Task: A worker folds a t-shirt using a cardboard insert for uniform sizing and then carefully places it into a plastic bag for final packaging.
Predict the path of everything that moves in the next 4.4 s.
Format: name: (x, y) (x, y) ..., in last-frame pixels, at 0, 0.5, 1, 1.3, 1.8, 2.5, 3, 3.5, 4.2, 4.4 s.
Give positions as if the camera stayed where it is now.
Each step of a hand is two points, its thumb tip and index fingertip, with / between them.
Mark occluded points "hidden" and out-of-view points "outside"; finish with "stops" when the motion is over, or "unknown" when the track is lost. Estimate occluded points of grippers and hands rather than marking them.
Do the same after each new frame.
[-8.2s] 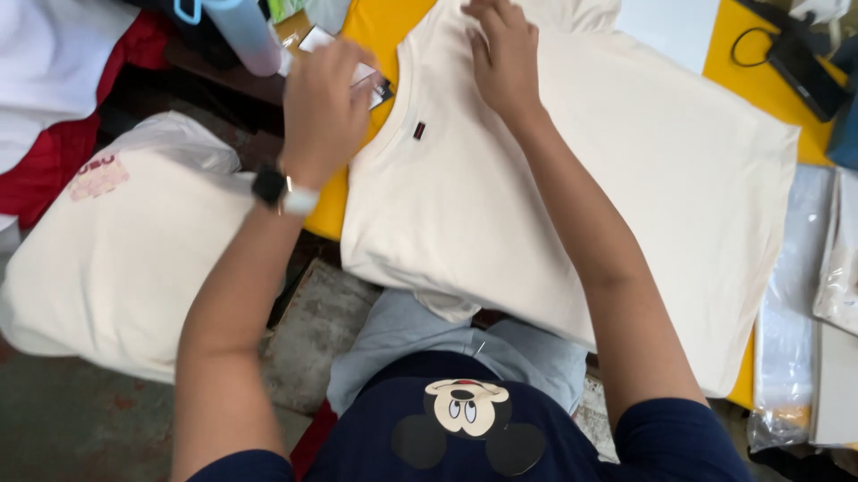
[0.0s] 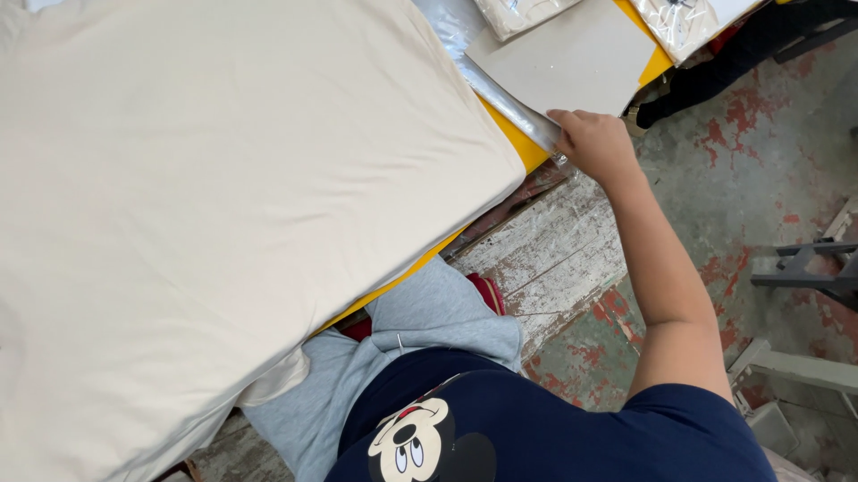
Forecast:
cream t-shirt with hang tags: (214, 187) (214, 187) (214, 187) (214, 187) (214, 187) (214, 187) (210, 204) (209, 193) (242, 168) (243, 169)
grey cardboard insert: (560, 70) (564, 88) (316, 257) (345, 230) (72, 332) outside outside (22, 272) (14, 259) (14, 259)
right hand: (560, 133)/(551, 119) (625, 117)/(614, 130) (375, 258)/(361, 212) (363, 174)/(360, 139) (115, 207)/(93, 191) (110, 372)/(22, 349) (133, 376)/(43, 367) (147, 305)/(79, 297) (227, 296)/(166, 291) (416, 184)/(432, 166)

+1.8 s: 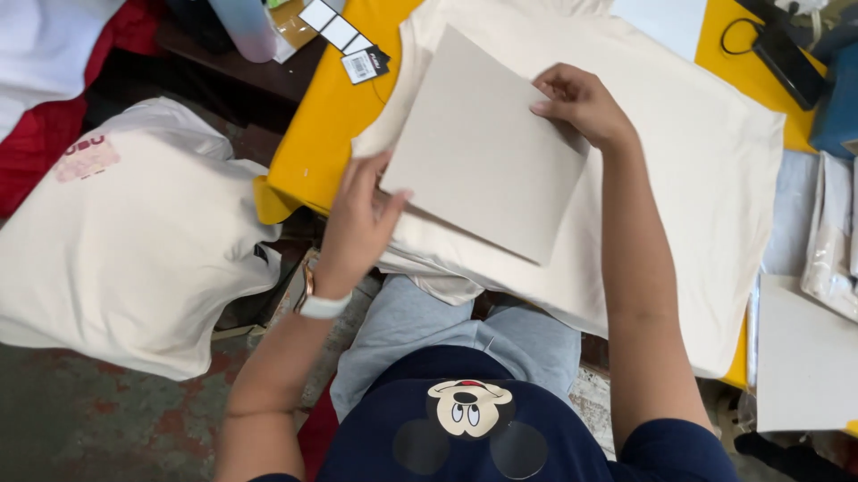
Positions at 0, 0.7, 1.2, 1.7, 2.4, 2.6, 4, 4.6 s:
cream t-shirt with hang tags: (576, 181) (576, 181) (569, 162) (587, 159) (586, 163) (586, 163) (578, 135) (563, 147)
grey cardboard insert: (485, 145) (455, 115) (452, 112) (478, 89) (510, 84) stops
left hand: (410, 192)/(392, 151) (361, 277)/(343, 269) (407, 280)/(408, 244) (462, 101)/(436, 98) (452, 63)/(427, 73) (454, 66)/(434, 80) (441, 53)/(416, 63) (432, 57)/(423, 62)
right hand: (535, 110)/(540, 93) (451, 178)/(433, 118) (446, 192)/(422, 136) (460, 164)/(449, 122) (519, 214)/(497, 173) (690, 291)/(717, 295) (659, 177)/(670, 179) (637, 358)/(631, 336)

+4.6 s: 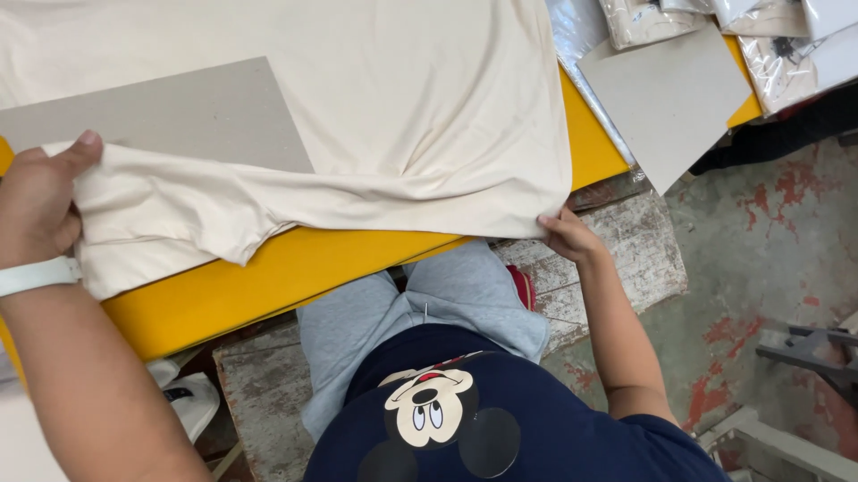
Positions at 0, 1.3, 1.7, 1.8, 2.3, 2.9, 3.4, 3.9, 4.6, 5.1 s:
cream t-shirt with hang tags: (315, 107) (316, 90) (312, 93) (317, 92) (314, 79) (315, 83) (314, 91) (321, 96) (285, 81) (312, 78)
left hand: (97, 134)/(99, 143) (96, 132)/(100, 151) (98, 132)/(102, 152) (98, 131)/(95, 152) (99, 133)/(99, 151) (100, 132)/(97, 153) (116, 134)/(121, 153) (143, 152)/(139, 152) (127, 162)/(92, 127) (129, 158)/(96, 124)
right hand: (537, 226)/(526, 205) (535, 43)/(546, 21) (547, 25)/(562, 26) (558, 17)/(569, 21) (576, 54)/(590, 45) (525, 108)/(511, 80) (268, 205)/(238, 203) (198, 221)/(164, 233) (116, 35)/(64, 29) outside

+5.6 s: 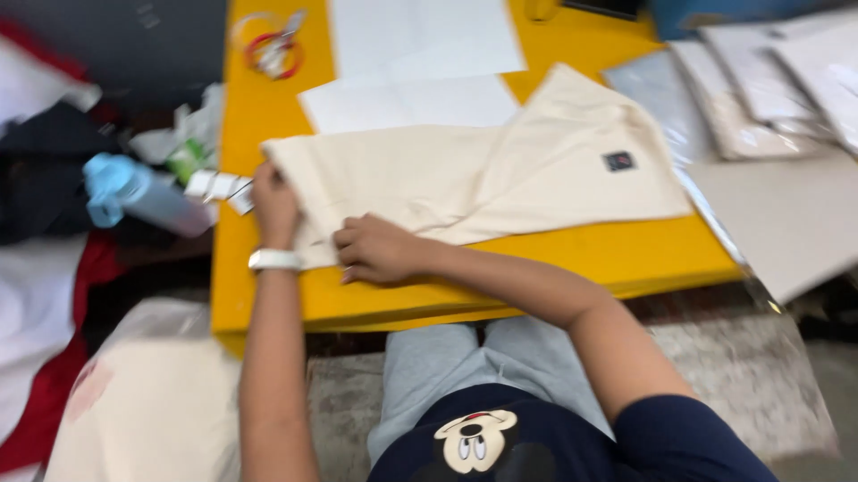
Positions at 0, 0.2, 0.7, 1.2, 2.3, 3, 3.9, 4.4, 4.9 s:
cream t-shirt with hang tags: (469, 181) (471, 182) (465, 192) (468, 193) (461, 184) (470, 181) (467, 193) (465, 191) (460, 197)
left hand: (295, 170)/(293, 166) (254, 158)/(253, 160) (272, 156)/(237, 151) (370, 186)/(339, 153) (362, 190)/(339, 148) (369, 185)/(344, 150) (330, 194)/(343, 167) (328, 181)/(337, 172) (324, 174)/(300, 143)
right hand: (342, 283)/(357, 268) (341, 289)/(357, 270) (345, 302)/(359, 281) (339, 301)/(351, 279) (606, 67)/(576, 40) (725, 78)/(729, 85) (555, 159)/(547, 138) (410, 249)/(400, 252) (404, 160)/(376, 140)

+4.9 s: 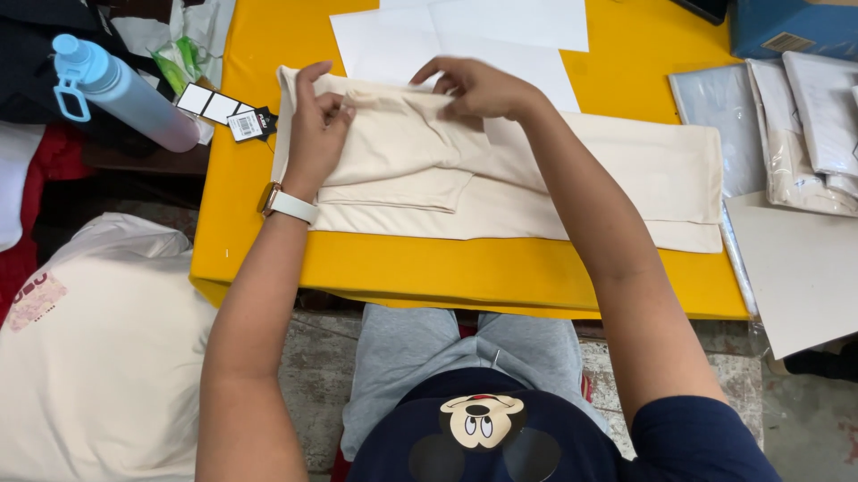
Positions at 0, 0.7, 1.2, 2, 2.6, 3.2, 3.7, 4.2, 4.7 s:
cream t-shirt with hang tags: (496, 174) (487, 173) (497, 178) (495, 166) (500, 180) (330, 155) (343, 146) (531, 212) (521, 198)
left hand: (351, 113)/(332, 70) (337, 99)/(313, 87) (334, 101)/(322, 94) (381, 127)/(377, 103) (408, 168)/(381, 121) (384, 173)/(362, 138) (396, 183)/(387, 161) (449, 183)/(444, 179) (474, 111)/(449, 98)
right hand: (445, 118)/(418, 87) (674, 187)/(680, 164) (545, 168)/(542, 129) (703, 126)/(711, 117) (686, 165)/(710, 137) (415, 27)/(408, 34) (476, 113)/(477, 104) (644, 256)/(643, 254) (586, 134)/(597, 126)

